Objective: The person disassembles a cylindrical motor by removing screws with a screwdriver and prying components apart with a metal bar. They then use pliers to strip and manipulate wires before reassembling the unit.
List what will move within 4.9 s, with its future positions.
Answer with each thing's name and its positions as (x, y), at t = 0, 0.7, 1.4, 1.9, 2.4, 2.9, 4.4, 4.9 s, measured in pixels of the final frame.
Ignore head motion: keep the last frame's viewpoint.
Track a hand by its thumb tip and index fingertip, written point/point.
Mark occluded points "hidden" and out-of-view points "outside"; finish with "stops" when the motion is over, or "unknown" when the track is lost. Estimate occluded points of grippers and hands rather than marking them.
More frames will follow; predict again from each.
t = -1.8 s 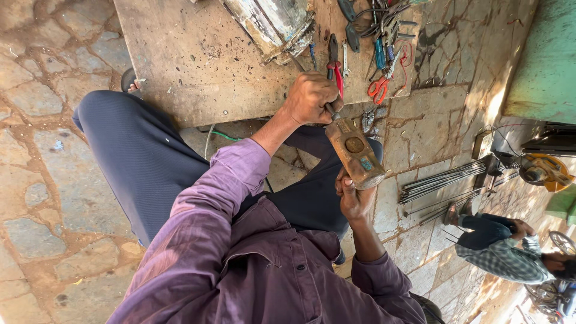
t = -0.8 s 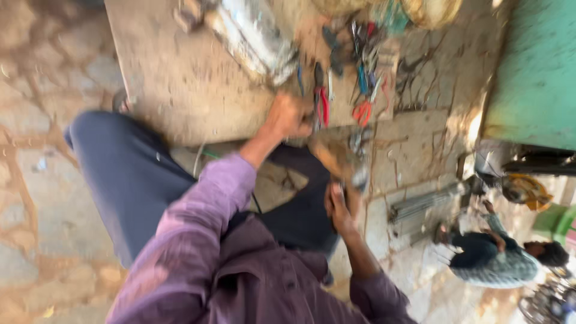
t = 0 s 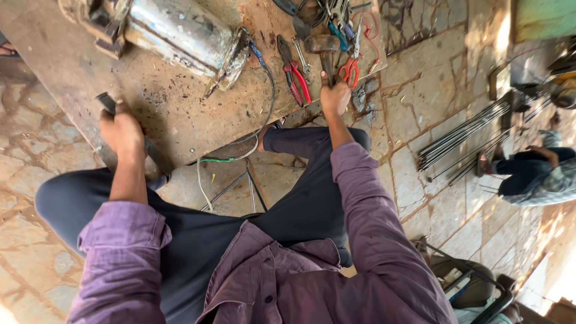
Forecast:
rusty sledge hammer: (325, 56) (329, 84) stops
flat steel chisel: (128, 133) (160, 141) stops
small silver wrench: (301, 55) (308, 47) (242, 89) (227, 96) (225, 102) (227, 105) (226, 99) (241, 109)
cylindrical metal motor: (171, 31) (171, 31) (181, 45) (186, 54) (190, 55) (186, 54) (188, 58) (191, 58)
left hand: (121, 102)/(124, 109) (132, 50)/(67, 29) unknown
right hand: (323, 72)/(332, 81) (312, 62)/(320, 67) (253, 89)/(259, 93) (233, 98)/(233, 103) (223, 97)/(222, 103) (220, 112)/(225, 114) (206, 96)/(216, 107) (239, 113)/(239, 117)

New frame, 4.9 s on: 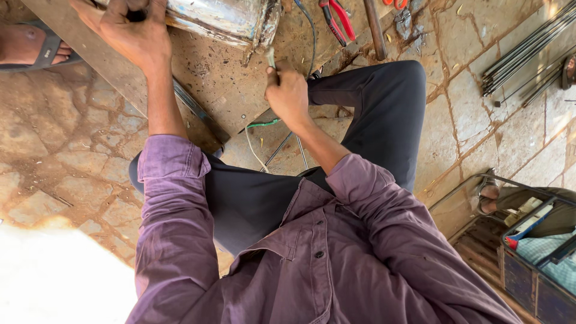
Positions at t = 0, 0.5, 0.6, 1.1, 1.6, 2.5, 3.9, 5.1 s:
rusty sledge hammer: (373, 22) (373, 22) (373, 22) (373, 22) (373, 22) (373, 22) (373, 22) outside
flat steel chisel: (195, 108) (195, 108) (195, 108) (195, 108) (195, 108) (195, 108) (195, 108) (209, 95)
small silver wrench: (272, 63) (258, 59) (258, 57) (265, 52) (264, 56) (268, 83) outside outside
cylindrical metal motor: (212, 14) (210, 18) (212, 20) (223, 20) (222, 21) (223, 15) (243, 28) (243, 28)
left hand: outside/(149, 15) outside/(151, 13) outside/(154, 15) (171, 1)/(162, 16) (175, 6)/(162, 25) outside/(165, 13) (75, 25)/(78, 27) (207, 75)/(207, 86)
right hand: (270, 68)/(271, 73) (253, 67)/(259, 74) (250, 61)/(255, 78) (236, 54)/(261, 74) (245, 58)/(272, 56) (272, 78)/(271, 73) (344, 27)/(355, 16) (364, 11)/outside

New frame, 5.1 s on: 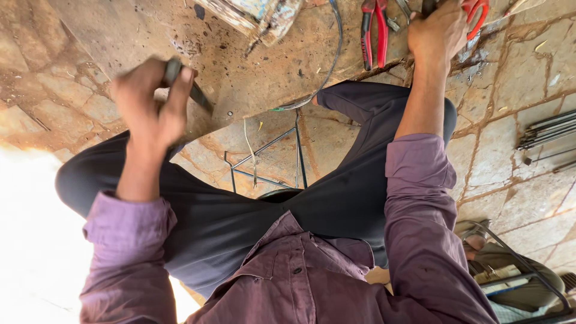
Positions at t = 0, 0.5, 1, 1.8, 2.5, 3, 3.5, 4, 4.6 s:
rusty sledge hammer: (430, 7) outside (476, 151) (441, 210) (400, 184) outside (441, 194) (427, 187) (429, 195)
flat steel chisel: (187, 86) (301, 127) (322, 102) (320, 78) (308, 85) (306, 77) (309, 77) (315, 64) (310, 77)
left hand: (181, 70)/(181, 80) (337, 147)/(316, 140) (351, 127)/(344, 119) (368, 90)/(362, 91) (359, 96)/(346, 95) (350, 86)/(339, 86) (358, 83)/(348, 87) (362, 60)/(355, 68) (356, 77)/(348, 81)
right hand: (414, 15)/(444, 8) outside (468, 176)/(428, 152) (419, 246)/(399, 203) (390, 219)/(381, 195) (458, 210)/(476, 264) (424, 220)/(399, 195) (413, 214)/(389, 193) (411, 223)/(390, 197)

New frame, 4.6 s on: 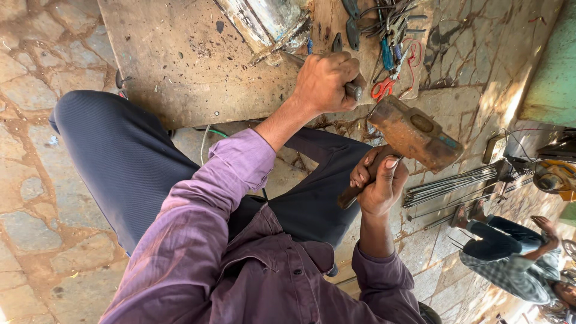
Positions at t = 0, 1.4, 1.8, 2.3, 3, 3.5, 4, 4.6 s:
rusty sledge hammer: (407, 142) (398, 148) (397, 147) (370, 142) (370, 147) (486, 272) (371, 148) (382, 75)
flat steel chisel: (322, 73) (315, 81) (317, 77) (316, 76) (318, 78) (319, 82) (313, 92) (200, 73)
left hand: (351, 81)/(347, 81) (339, 86)/(329, 89) (344, 84)/(338, 75) (341, 85)/(335, 82) (342, 87)/(334, 85) (337, 95)/(334, 82) (328, 106)/(328, 93) (222, 79)/(214, 73)
right hand: (396, 162)/(371, 162) (377, 160)/(359, 166) (378, 162)/(363, 166) (365, 157)/(351, 162) (368, 161)/(355, 163) (399, 180)/(381, 184) (361, 155)/(343, 165) (366, 72)/(355, 87)

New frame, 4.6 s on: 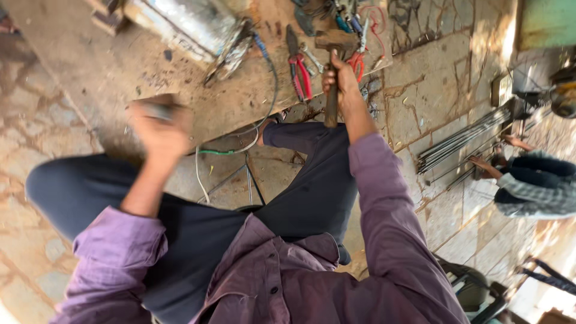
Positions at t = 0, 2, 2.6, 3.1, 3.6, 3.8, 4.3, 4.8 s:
rusty sledge hammer: (334, 59) (327, 53) (336, 59) (330, 88) stops
flat steel chisel: (158, 112) (154, 95) stops
small silver wrench: (311, 58) hidden hidden hidden (325, 50) (333, 53) (237, 94) (223, 85)
cylindrical metal motor: (184, 27) hidden (184, 15) (190, 6) (190, 5) (188, 16) (185, 31) (178, 32)
right hand: (335, 51)/(329, 69) (318, 69)/(330, 54) (320, 74)/(334, 64) (317, 71)/(331, 72) (326, 75)/(335, 72) (324, 70)/(337, 72) (237, 102)/(241, 119) (232, 94)/(233, 107)

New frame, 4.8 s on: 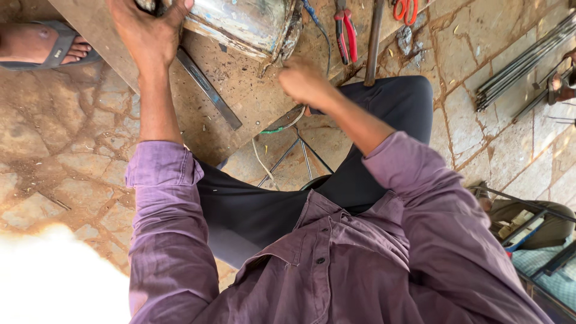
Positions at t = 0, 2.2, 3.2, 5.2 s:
small silver wrench: (284, 65) (283, 59) (285, 78) (300, 123)
cylindrical metal motor: (229, 22) (239, 23) (234, 23) (240, 34)
left hand: outside outside (197, 18)/outside (158, 18)/outside
right hand: (283, 72)/(286, 85) (281, 59)/(277, 78) (290, 74)/(276, 89) (302, 138)/(297, 134)

